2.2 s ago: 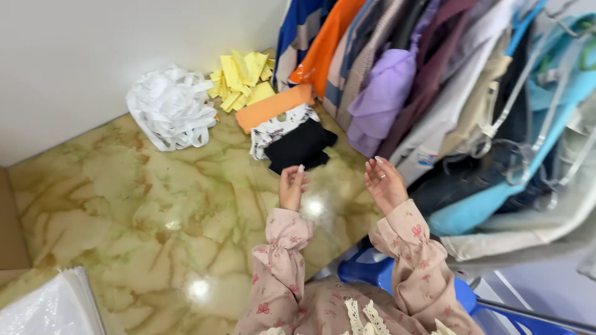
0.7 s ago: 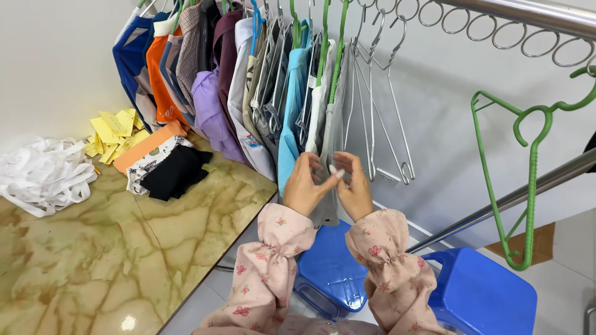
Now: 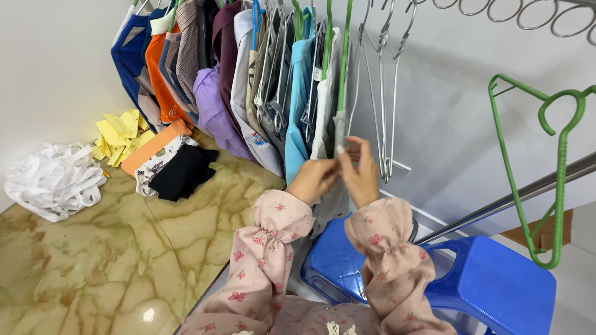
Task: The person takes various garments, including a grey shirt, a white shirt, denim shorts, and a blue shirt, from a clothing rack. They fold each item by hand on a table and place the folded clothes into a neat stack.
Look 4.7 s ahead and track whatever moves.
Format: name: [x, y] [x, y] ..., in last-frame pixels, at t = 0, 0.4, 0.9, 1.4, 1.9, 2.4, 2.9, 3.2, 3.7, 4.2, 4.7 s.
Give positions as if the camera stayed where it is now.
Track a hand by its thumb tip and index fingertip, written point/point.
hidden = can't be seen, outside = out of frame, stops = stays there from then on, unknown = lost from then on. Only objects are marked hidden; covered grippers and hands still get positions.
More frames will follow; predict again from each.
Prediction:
grey shirt: [335, 181] [341, 192] [349, 197] [331, 231] [279, 289] outside outside outside outside outside outside
left hand: [337, 176]/[338, 174] [346, 195]/[346, 198] [355, 199]/[354, 199] [332, 219]/[331, 215] [268, 274]/[263, 258] outside outside outside outside outside outside
right hand: [340, 152]/[348, 139] [347, 165]/[356, 168] [355, 189]/[363, 191] [342, 193]/[344, 197] [265, 265]/[268, 264] outside outside outside outside outside [196, 327]/[202, 323]

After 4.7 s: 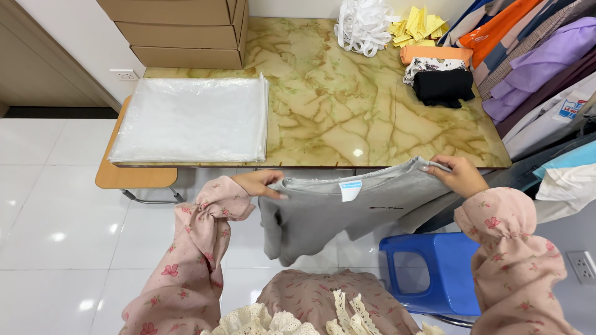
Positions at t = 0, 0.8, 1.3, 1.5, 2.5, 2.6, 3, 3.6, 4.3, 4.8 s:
grey shirt: [343, 207] [343, 198] [349, 213] [351, 213] [314, 179] [311, 179] [327, 169] [329, 158] [354, 159] [346, 167]
left hand: [287, 199]/[272, 185] [353, 155]/[353, 173] [349, 184]/[337, 150] [354, 190]/[345, 170] [329, 124]/[329, 128] [320, 122]/[321, 123] [290, 117]/[285, 114] [296, 136]/[300, 125] [299, 161]/[324, 179] [293, 152]/[299, 143]
right hand: [425, 169]/[427, 171] [346, 173]/[346, 180] [354, 180]/[347, 169] [353, 180]/[344, 171] [330, 184]/[332, 175] [341, 179]/[338, 168] [382, 158]/[394, 141] [387, 147]/[374, 141] [394, 148]/[383, 139] [406, 157]/[400, 149]

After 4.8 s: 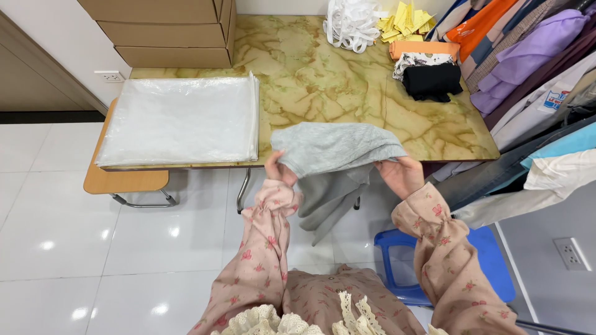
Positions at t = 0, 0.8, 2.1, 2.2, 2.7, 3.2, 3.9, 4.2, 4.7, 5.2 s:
grey shirt: [337, 163] [323, 159] [347, 120] [348, 110] [348, 101] [341, 121] [336, 131] [338, 121] [337, 124] [341, 115]
left hand: [285, 150]/[290, 141] [290, 139]/[285, 129] [310, 89]/[307, 82] [311, 77]/[308, 70] [312, 68]/[307, 61] [291, 94]/[291, 86] [313, 102]/[322, 87] [315, 107]/[317, 95] [306, 93]/[310, 88] [317, 86]/[316, 87]
right hand: [394, 151]/[388, 143] [374, 153]/[366, 152] [396, 74]/[399, 79] [398, 62]/[401, 68] [384, 49]/[388, 52] [376, 92]/[375, 84] [362, 106]/[361, 92] [362, 118]/[362, 105] [356, 102]/[350, 91] [362, 103]/[358, 86]

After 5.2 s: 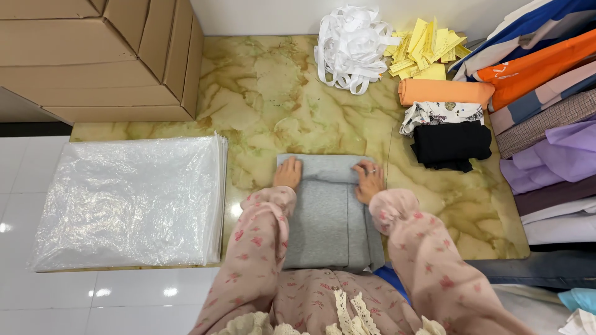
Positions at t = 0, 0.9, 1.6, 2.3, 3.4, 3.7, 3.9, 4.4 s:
grey shirt: [328, 207] [325, 207] [329, 194] [334, 193] [334, 179] [336, 180] [342, 182] [331, 188]
left hand: [299, 165]/[298, 166] [291, 164]/[289, 165] [292, 162]/[290, 153] [301, 176]/[296, 160] [307, 180]/[298, 178] [315, 184]/[304, 166] [316, 195]/[304, 175] [304, 182]/[290, 180]
right hand: [357, 186]/[353, 168] [346, 173]/[340, 163] [352, 180]/[346, 149] [356, 189]/[349, 152] [370, 185]/[359, 160] [362, 185]/[367, 152] [375, 161]/[401, 155] [356, 170]/[383, 182]

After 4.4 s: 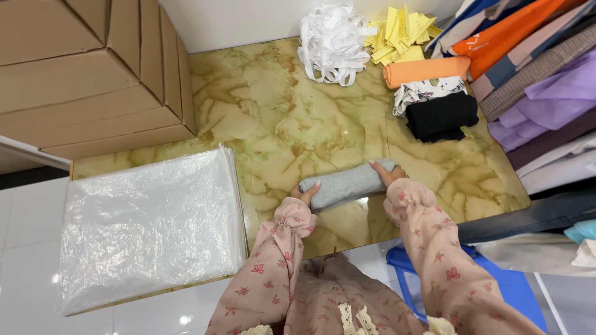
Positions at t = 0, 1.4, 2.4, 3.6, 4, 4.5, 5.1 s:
grey shirt: [346, 183] [458, 143] [467, 140] stops
white shirt: [549, 256] [549, 256] [549, 256] [549, 256] [549, 256] [549, 256] outside
left hand: [320, 184]/[304, 184] [444, 146]/[427, 128] [436, 143]/[432, 129] [540, 169]/[542, 175] outside outside outside
right hand: [366, 162]/[392, 169] [468, 144]/[475, 126] [480, 142]/[487, 137] outside outside outside outside

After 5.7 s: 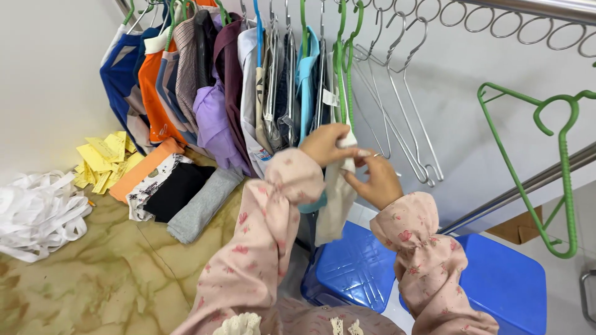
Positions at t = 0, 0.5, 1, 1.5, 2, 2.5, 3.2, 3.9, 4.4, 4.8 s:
white shirt: [340, 181] [320, 188] [329, 217] [278, 249] outside outside outside outside outside outside
left hand: [362, 151]/[340, 143] [331, 172]/[330, 178] [331, 180]/[322, 178] [252, 215]/[251, 219] outside/[140, 327] outside outside outside outside outside
right hand: [344, 174]/[353, 163] [332, 185]/[337, 194] [331, 195]/[329, 189] [292, 222]/[277, 221] [202, 312]/[190, 309] outside outside outside outside outside

